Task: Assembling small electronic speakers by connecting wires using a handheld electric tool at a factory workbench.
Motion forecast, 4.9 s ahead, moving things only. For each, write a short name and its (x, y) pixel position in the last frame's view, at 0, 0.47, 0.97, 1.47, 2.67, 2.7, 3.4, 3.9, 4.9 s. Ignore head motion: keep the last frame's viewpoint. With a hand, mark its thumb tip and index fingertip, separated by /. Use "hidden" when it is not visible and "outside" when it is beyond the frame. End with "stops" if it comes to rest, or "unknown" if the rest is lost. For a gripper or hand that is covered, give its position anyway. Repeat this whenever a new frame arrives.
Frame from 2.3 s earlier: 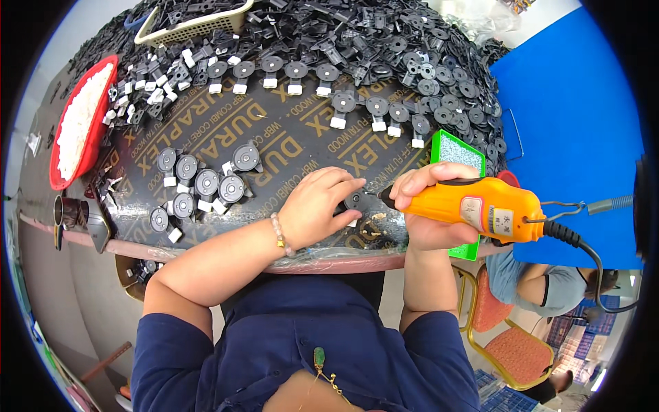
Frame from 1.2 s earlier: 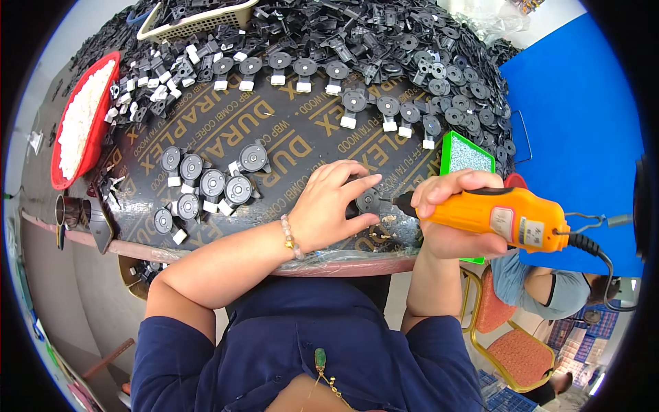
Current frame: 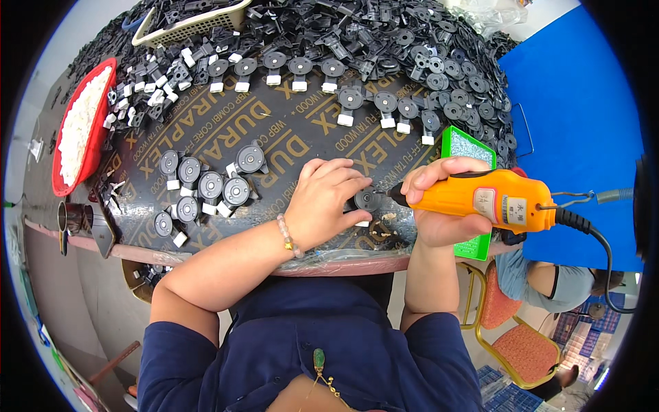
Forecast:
orange electric screwdriver: (478, 198) (471, 187) (530, 190) (527, 197) (470, 206) (468, 208) (531, 200) (534, 209) (468, 225)
left hand: (367, 215)/(368, 181) (366, 215)/(370, 185) (364, 222)/(367, 193) (362, 224)/(367, 190) (366, 228)/(370, 198) stops
right hand: (495, 237)/(450, 161) (468, 222)/(425, 161) (538, 201)/(517, 167) (535, 208)/(517, 174) (469, 248)/(422, 176) (465, 249)/(420, 177) (540, 214)/(522, 175) (544, 229)/(528, 182) (468, 273)/(422, 197)

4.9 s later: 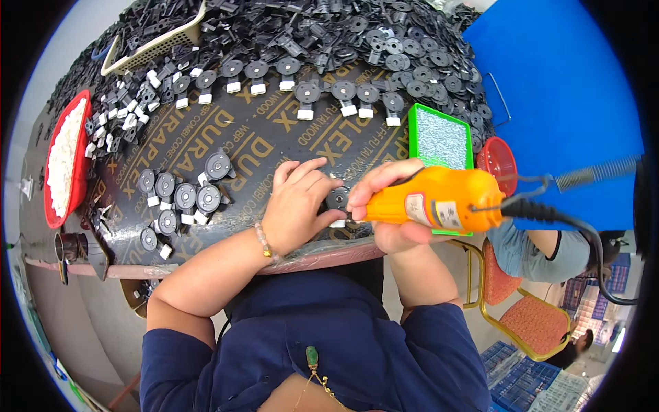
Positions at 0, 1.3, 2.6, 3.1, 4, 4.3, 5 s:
orange electric screwdriver: (430, 200) (512, 180) (448, 197) (421, 178) (505, 180) (505, 181) (436, 188)
black round speaker with white connector: (338, 199) (246, 176) stops
black round speaker with white connector: (307, 93) (309, 92) (321, 199) (325, 199) (335, 200) stops
left hand: (337, 217)/(340, 187) (303, 112)/(308, 85) (327, 207)/(326, 197) (330, 217)/(329, 185) (338, 221)/(338, 181) (338, 220)/(336, 178) (338, 220)/(334, 186)
right hand: (434, 250)/(380, 178) (525, 196)/(503, 153) (481, 264)/(414, 166) (431, 220)/(372, 156) (514, 195)/(494, 155) (515, 197)/(496, 157) (446, 239)/(389, 152)

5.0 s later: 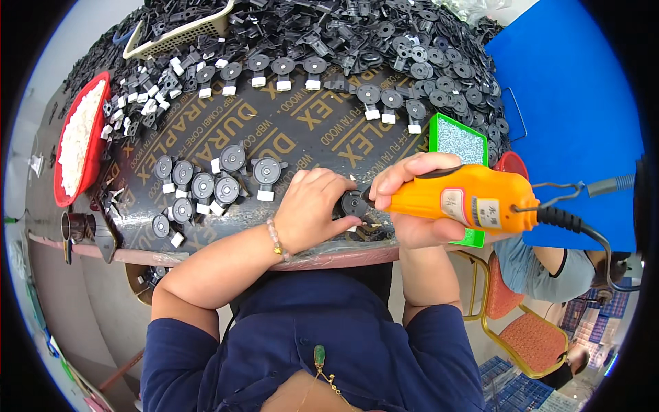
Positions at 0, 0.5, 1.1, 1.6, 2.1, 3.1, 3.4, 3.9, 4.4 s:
orange electric screwdriver: (459, 198) (460, 201) (455, 190) (444, 194) (524, 186) (475, 215) (469, 210) (440, 218) (510, 226)
black round speaker with white connector: (354, 203) (348, 201) (351, 201) (357, 205) (373, 201) (363, 199) (358, 200) (352, 199) (255, 182)
left hand: (354, 222)/(354, 188) (355, 211)/(358, 189) (358, 220)/(357, 187) (356, 221)/(355, 191) (355, 214)/(355, 183) (352, 216)/(356, 203) (356, 223)/(363, 194) (354, 216)/(362, 185) (280, 197)/(278, 168)
right hand: (465, 248)/(415, 159) (476, 258)/(424, 164) (472, 243)/(420, 161) (440, 232)/(395, 165) (532, 199)/(513, 164) (486, 274)/(435, 185) (484, 266)/(434, 182) (433, 262)/(392, 189) (531, 271)/(493, 191)

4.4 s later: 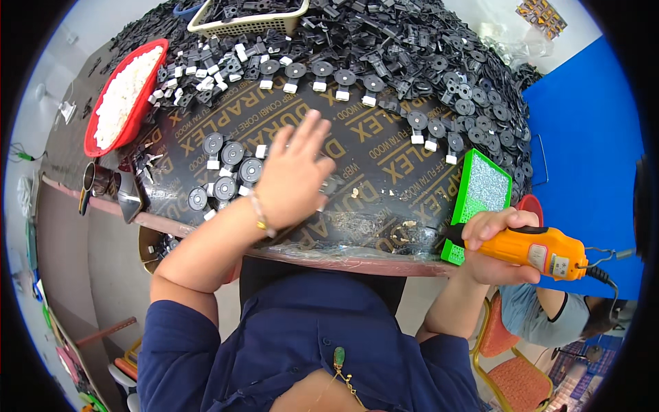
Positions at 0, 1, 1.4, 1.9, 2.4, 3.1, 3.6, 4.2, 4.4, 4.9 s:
orange electric screwdriver: (525, 248) (537, 228) (536, 231) (532, 234) (535, 252) (489, 214) (498, 212) (528, 218) (535, 229) (492, 220)
black round speaker with white connector: (295, 70) (380, 203) (387, 210) (386, 210) (390, 213) (391, 214) (391, 215) stops
left hand: (323, 196)/(327, 168) (375, 219)/(386, 194) (382, 228)/(395, 201) (378, 226)/(388, 196) (384, 228)/(390, 201) (383, 228)/(392, 203) (385, 229)/(390, 204) (387, 230)/(394, 203) stops
right hand: (538, 290)/(515, 217) (545, 245)/(534, 206) (540, 247)/(527, 208) (537, 249)/(525, 210) (539, 294)/(527, 215) (494, 249)/(458, 187) (499, 244)/(466, 181) (531, 235)/(519, 195) (541, 251)/(526, 202) (490, 258)/(461, 184)

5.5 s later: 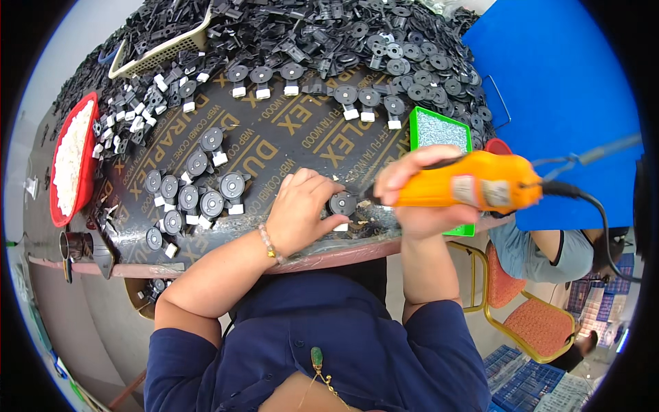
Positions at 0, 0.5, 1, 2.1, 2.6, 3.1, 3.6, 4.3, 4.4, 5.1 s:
orange electric screwdriver: (463, 183) (511, 199) (497, 181) (426, 209) (498, 221) (498, 212) (500, 189) (514, 214) (513, 219) (441, 199)
black round speaker with white connector: (342, 204) (341, 200) (342, 200) (342, 201) (271, 200) (253, 201) stops
black round speaker with white connector: (187, 89) (187, 89) (187, 89) (187, 89) (187, 89) (190, 91) (331, 202) (342, 206) (343, 207) (347, 210)
left hand: (340, 220)/(340, 190) (339, 217)/(341, 187) (341, 216)/(342, 187) (340, 219)/(342, 189) (273, 191)/(262, 169) (193, 99)/(188, 86) (329, 218)/(340, 191) (339, 221)/(341, 191) (341, 223)/(343, 193) (343, 226)/(348, 197)
right hand: (478, 226)/(419, 155) (522, 225)/(493, 162) (505, 200)/(482, 155) (424, 253)/(376, 185) (525, 267)/(483, 191) (523, 256)/(487, 181) (510, 211)/(486, 163) (528, 248)/(500, 174) (527, 254)/(498, 175) (441, 246)/(392, 178)

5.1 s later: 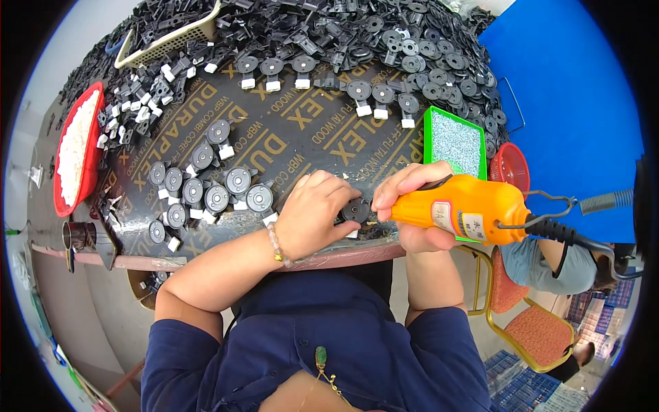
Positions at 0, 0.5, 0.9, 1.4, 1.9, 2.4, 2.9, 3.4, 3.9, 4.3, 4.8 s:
orange electric screwdriver: (455, 207) (485, 218) (488, 231) (489, 228) (475, 215) (451, 208) (501, 208) (510, 191) (527, 236) (477, 230) (461, 210)
left hand: (351, 226)/(357, 197) (354, 225)/(364, 193) (355, 220)/(356, 211) (353, 211)/(361, 193) (358, 218)/(364, 187) (354, 227)/(357, 199) (353, 223)/(354, 194) (352, 215)/(353, 184) (354, 217)/(358, 181) (352, 217)/(356, 205) (352, 217)/(360, 184)
right hand: (452, 257)/(405, 181) (501, 280)/(441, 190) (504, 295)/(452, 201) (509, 282)/(469, 193) (491, 272)/(447, 184) (451, 254)/(400, 178) (515, 255)/(464, 175) (514, 213)/(493, 163) (532, 287)/(517, 198) (487, 285)/(445, 195) (474, 260)/(422, 180)

